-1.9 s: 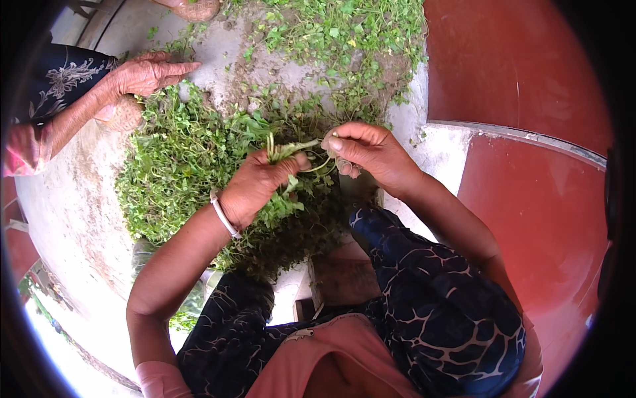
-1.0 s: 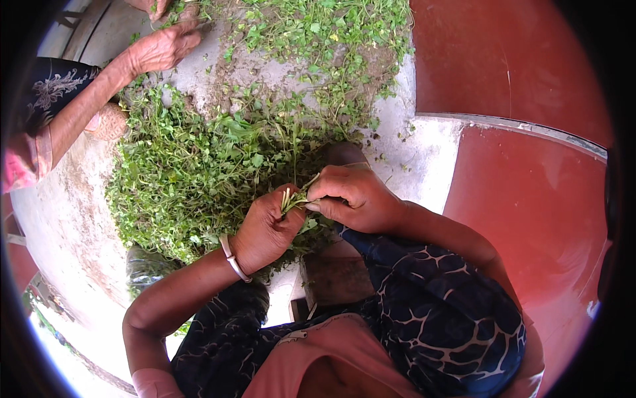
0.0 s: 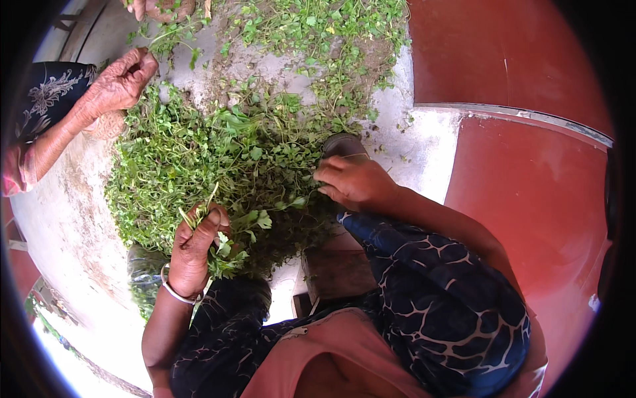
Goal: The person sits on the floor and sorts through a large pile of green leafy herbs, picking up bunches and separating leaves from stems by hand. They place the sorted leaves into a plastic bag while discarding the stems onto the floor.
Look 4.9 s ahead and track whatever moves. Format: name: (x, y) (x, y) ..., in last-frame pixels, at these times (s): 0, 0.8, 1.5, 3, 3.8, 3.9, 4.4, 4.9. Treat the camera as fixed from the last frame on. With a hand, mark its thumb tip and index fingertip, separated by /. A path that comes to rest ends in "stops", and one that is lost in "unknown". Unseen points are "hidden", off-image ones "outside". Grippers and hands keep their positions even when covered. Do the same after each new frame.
bunch of leafy green herbs: (217, 236) (234, 230) (236, 228) (232, 223) (246, 213) (246, 210) (249, 174) (276, 160)
forked herb sprig: hidden hidden hidden hidden (332, 57) (331, 59) (333, 101) (290, 117)
left hand: (216, 217)/(223, 226) (240, 213)/(244, 223) (238, 210)/(246, 213) (242, 212)/(247, 217) (257, 201)/(257, 197) (262, 204)/(260, 193) (257, 154)/(262, 146) (294, 133)/(299, 126)
right hand: (329, 191)/(324, 179) (340, 137)/(343, 132) (291, 156)/(295, 152) (346, 64)/(334, 56) (353, 46)/(340, 39) (355, 49)/(343, 43) (354, 81)/(346, 69) (330, 128)/(323, 117)

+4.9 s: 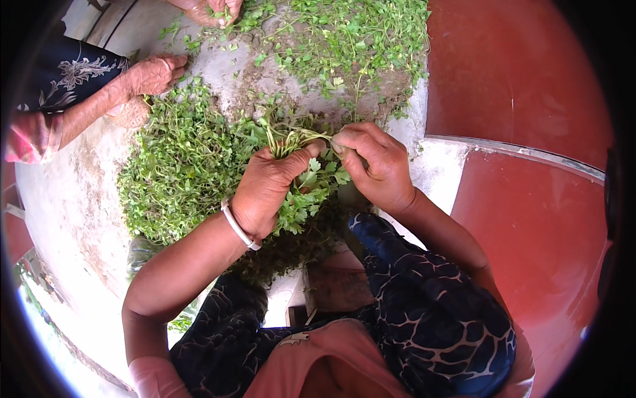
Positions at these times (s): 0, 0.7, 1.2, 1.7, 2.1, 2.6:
bunch of leafy green herbs: (296, 174) (295, 190) (267, 200) (272, 208) (269, 201) (272, 199)
forked herb sprig: (313, 136) (312, 167) hidden hidden hidden hidden
small thin herb sprig: hidden hidden hidden (360, 110) (369, 133) (369, 137)
left hand: (317, 151)/(320, 145) (311, 177)/(313, 170) (278, 187)/(283, 183) (291, 203)/(293, 192) (278, 185)/(280, 176) (291, 186)/(289, 176)
right hand: (347, 150)/(343, 140) (327, 159)/(321, 157) (342, 161)/(349, 158) (361, 125)/(364, 123) (382, 127)/(378, 123) (378, 133)/(369, 128)

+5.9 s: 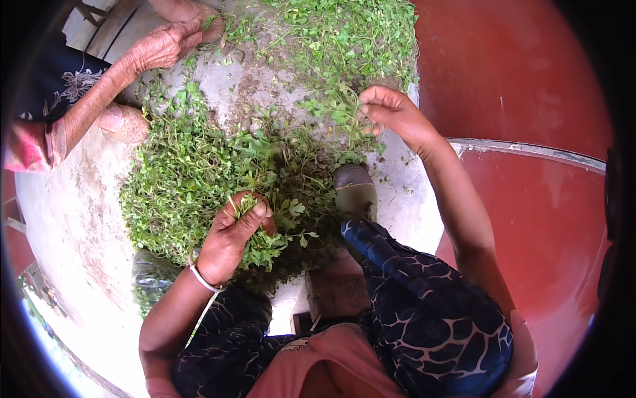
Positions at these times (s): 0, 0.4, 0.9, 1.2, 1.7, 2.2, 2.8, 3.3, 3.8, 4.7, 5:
bunch of leafy green herbs: (258, 227) (264, 223) (258, 218) (257, 207) (256, 214) (252, 217) (244, 206) (276, 196) (284, 200) (236, 213) (236, 220)
leafy herb sprig: hidden hidden hidden hidden hidden (314, 128) (313, 138) (302, 163) (304, 177) hidden hidden
left hand: (265, 205)/(270, 213) (272, 206)/(275, 212) (270, 202)/(268, 202) (277, 193)/(275, 187) (271, 196)/(274, 192) (264, 199)/(268, 196) (261, 189)/(262, 186) (274, 190)/(281, 164) (280, 201)/(286, 179) (242, 200)/(248, 199) (238, 201)/(241, 199)
right hand: (371, 109)/(365, 106) (370, 122)/(372, 117) (367, 125)/(371, 122) (363, 155)/(363, 147) (336, 128)/(340, 124) (314, 131)/(320, 128) (322, 148)/(319, 144) (320, 170)/(319, 167) (315, 185)/(311, 181) (346, 136)/(334, 128) (348, 129)/(339, 122)

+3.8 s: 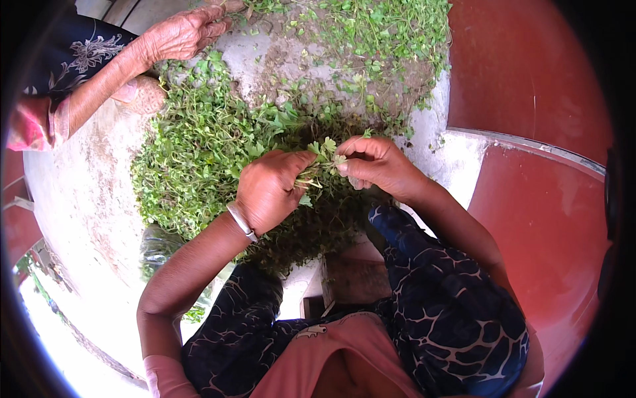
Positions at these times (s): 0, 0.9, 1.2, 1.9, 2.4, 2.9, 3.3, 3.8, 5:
bunch of leafy green herbs: (306, 179) (255, 191) (254, 199) (297, 198) (309, 215) (252, 232) (237, 269) (214, 301) (219, 307)
left hand: (302, 180)/(310, 157) (263, 177)/(268, 177) (258, 178)/(260, 176) (313, 167)/(318, 169) (324, 225)/(325, 217) (245, 217)/(254, 213) (217, 229)/(223, 256) (192, 276)/(207, 292) (198, 277)/(211, 298)
right hand: (340, 165)/(335, 161) (370, 118)/(359, 108) (374, 110)/(365, 102) (344, 199)/(333, 189) (343, 215)/(333, 207) (355, 185)/(359, 177) (314, 227)/(289, 187) (301, 230)/(298, 229) (279, 191)/(272, 190)

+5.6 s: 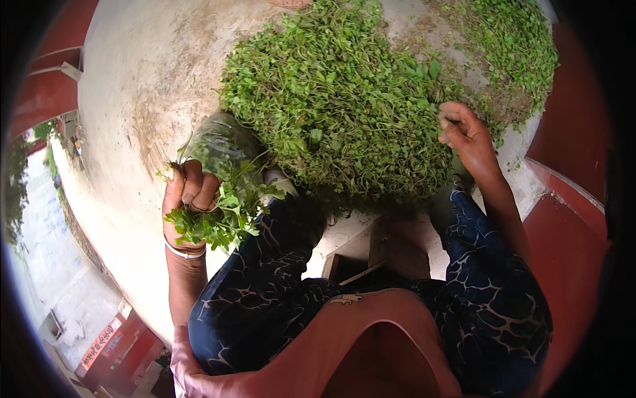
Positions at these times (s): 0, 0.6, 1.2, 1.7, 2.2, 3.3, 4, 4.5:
bunch of leafy green herbs: (212, 207) (185, 260) (185, 184) (203, 186) hidden hidden hidden hidden
clear plastic bag of herbs: (225, 159) (225, 159) (217, 175) (216, 176) (216, 167) (264, 126) stops
left hand: (163, 173)/(180, 205) (156, 238)/(166, 256) (178, 183)/(181, 182) (222, 190)/(196, 188) (222, 174)/(197, 167) (215, 153)/(215, 145) (416, 174)/(417, 165) (428, 162)/(425, 157)
right hand: (439, 123)/(437, 107) (440, 147)/(437, 137) (442, 153)/(440, 144) (442, 153)/(439, 146) (433, 155)/(431, 150) (486, 75)/(488, 66) (491, 139)/(494, 127) (480, 120)/(477, 112)

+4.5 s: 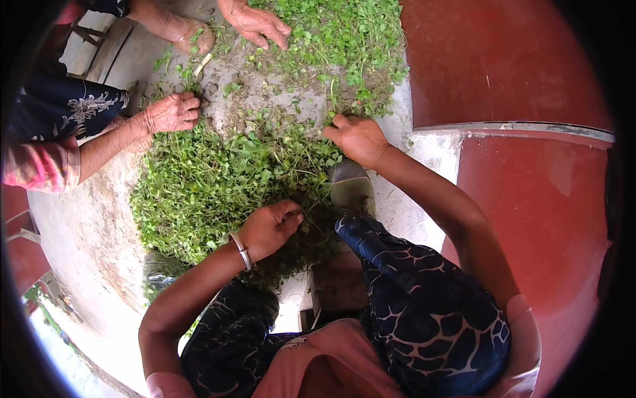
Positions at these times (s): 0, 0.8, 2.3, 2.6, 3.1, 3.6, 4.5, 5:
herb sprig with thick pale stem: (332, 98) (300, 144) (287, 145) (290, 142) (313, 159) (288, 149) (262, 157) (264, 165)
thin tangled herb stems: hidden (313, 177) (309, 167) (309, 163) (316, 173) (315, 170) hidden hidden
left hand: (300, 219)/(299, 213) (283, 154)/(289, 151) (281, 160)/(291, 166) (285, 160)/(295, 160) (302, 175)/(308, 180) (291, 167)/(296, 174) (267, 171)/(272, 179) (269, 180)/(274, 187)
right hand: (342, 136)/(335, 132) (327, 208)/(315, 200) (323, 156)/(322, 157) (321, 155)/(320, 155) (322, 156)/(321, 157) (325, 162)/(322, 160) (335, 151)/(337, 133) (360, 83)/(361, 73)

